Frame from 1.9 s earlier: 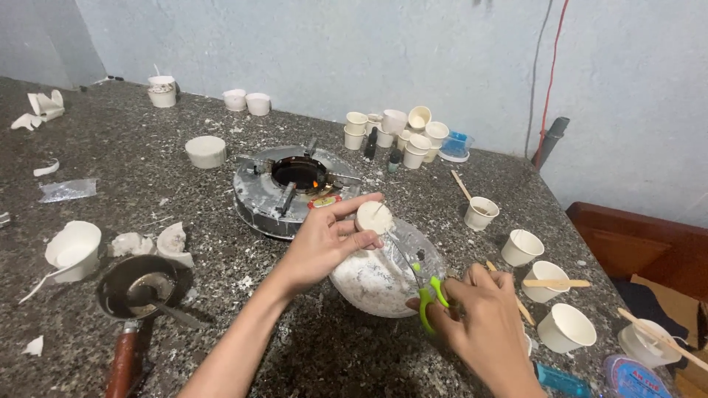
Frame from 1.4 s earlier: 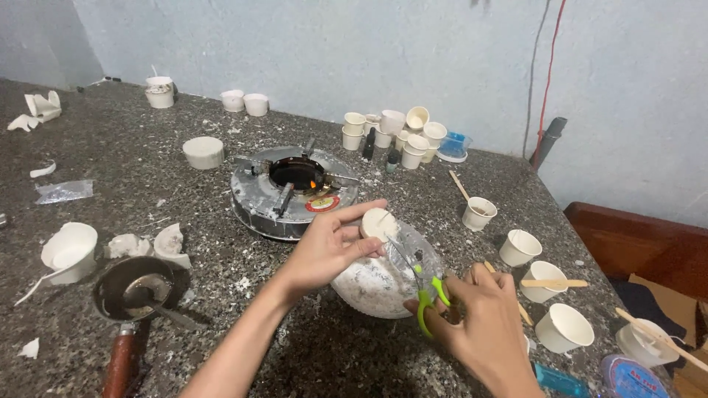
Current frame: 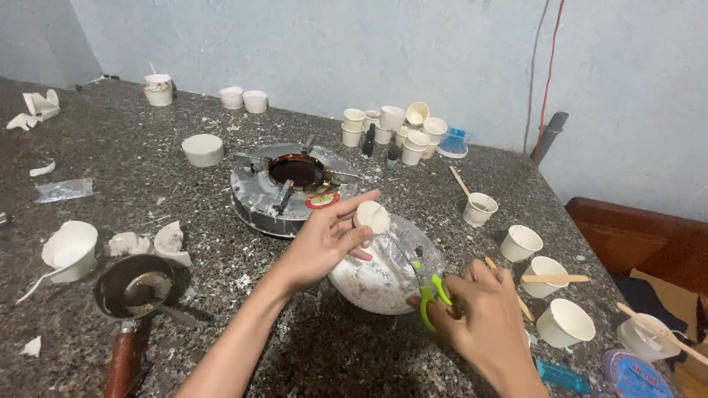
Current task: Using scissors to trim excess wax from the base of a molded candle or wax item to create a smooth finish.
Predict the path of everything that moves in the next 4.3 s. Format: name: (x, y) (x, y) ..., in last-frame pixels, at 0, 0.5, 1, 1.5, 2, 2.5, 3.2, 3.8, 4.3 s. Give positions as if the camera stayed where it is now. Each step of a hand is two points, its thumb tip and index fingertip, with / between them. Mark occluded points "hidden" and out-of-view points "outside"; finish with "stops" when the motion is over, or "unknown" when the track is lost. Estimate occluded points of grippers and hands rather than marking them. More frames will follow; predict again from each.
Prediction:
small round white candle: (371, 218) (378, 226) (374, 223) (376, 223) (380, 228) (379, 214) (380, 221) (377, 216) (382, 226)
left hand: (375, 235)/(379, 189) (381, 239)/(387, 198) (376, 232)/(383, 197) (377, 231)/(386, 196) (379, 232)/(393, 201) (369, 218)/(385, 190) (384, 238)/(389, 197) (385, 240)/(383, 193) (392, 248)/(392, 201)
right hand: (422, 297)/(449, 321) (414, 307)/(452, 324) (428, 301)/(455, 319) (412, 308)/(450, 323) (419, 299)/(446, 314) (425, 304)/(451, 317) (433, 301)/(450, 313) (416, 301)/(452, 318) (415, 305)/(451, 318)

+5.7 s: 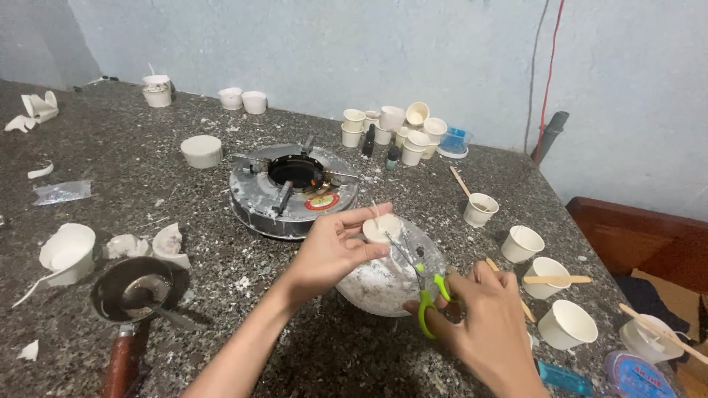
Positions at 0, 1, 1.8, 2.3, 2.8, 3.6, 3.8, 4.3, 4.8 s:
left hand: (389, 253)/(389, 204) (396, 258)/(393, 211) (387, 255)/(391, 209) (382, 252)/(386, 199) (376, 245)/(380, 192) (382, 251)/(388, 198) (383, 250)/(385, 197) (404, 260)/(400, 210) (399, 257)/(394, 206)

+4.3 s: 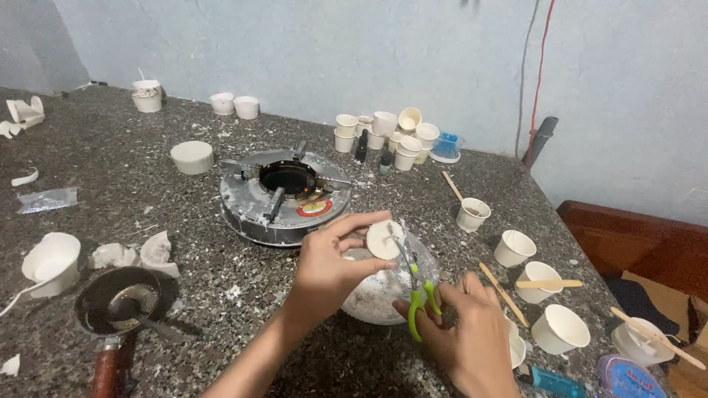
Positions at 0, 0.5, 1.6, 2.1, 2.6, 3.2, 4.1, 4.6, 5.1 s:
green-handled scissors: (417, 285) (415, 287) (416, 290) (413, 292) (411, 289) (405, 301) (406, 298) (412, 303) (407, 305)
left hand: (394, 267)/(390, 216) (390, 264)/(384, 211) (398, 274)/(394, 220) (384, 269)/(390, 215) (392, 259)/(384, 210) (382, 250)/(386, 217) (386, 263)/(377, 209) (397, 264)/(387, 216) (385, 268)/(391, 227)
right hand: (396, 308)/(439, 328) (401, 309)/(439, 325) (400, 308)/(444, 329) (405, 313)/(444, 335) (397, 304)/(436, 329) (395, 317)/(433, 321) (392, 317)/(435, 337) (396, 319)/(443, 339) (391, 322)/(436, 339)

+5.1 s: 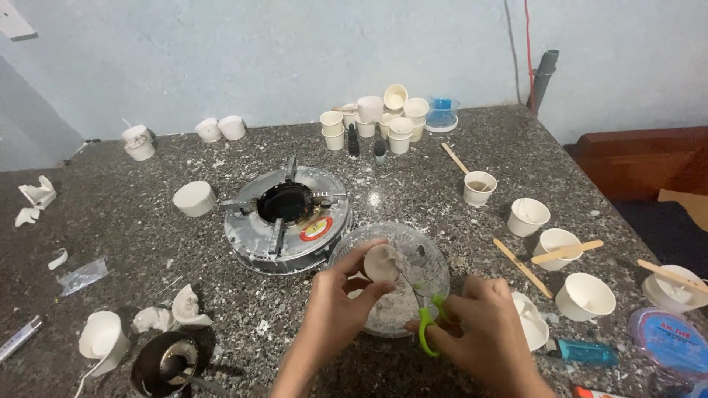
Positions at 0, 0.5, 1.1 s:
left hand: (391, 286)/(388, 242) (385, 282)/(379, 238) (376, 272)/(379, 238)
right hand: (411, 328)/(457, 336) (425, 321)/(461, 334) (418, 325)/(462, 335)

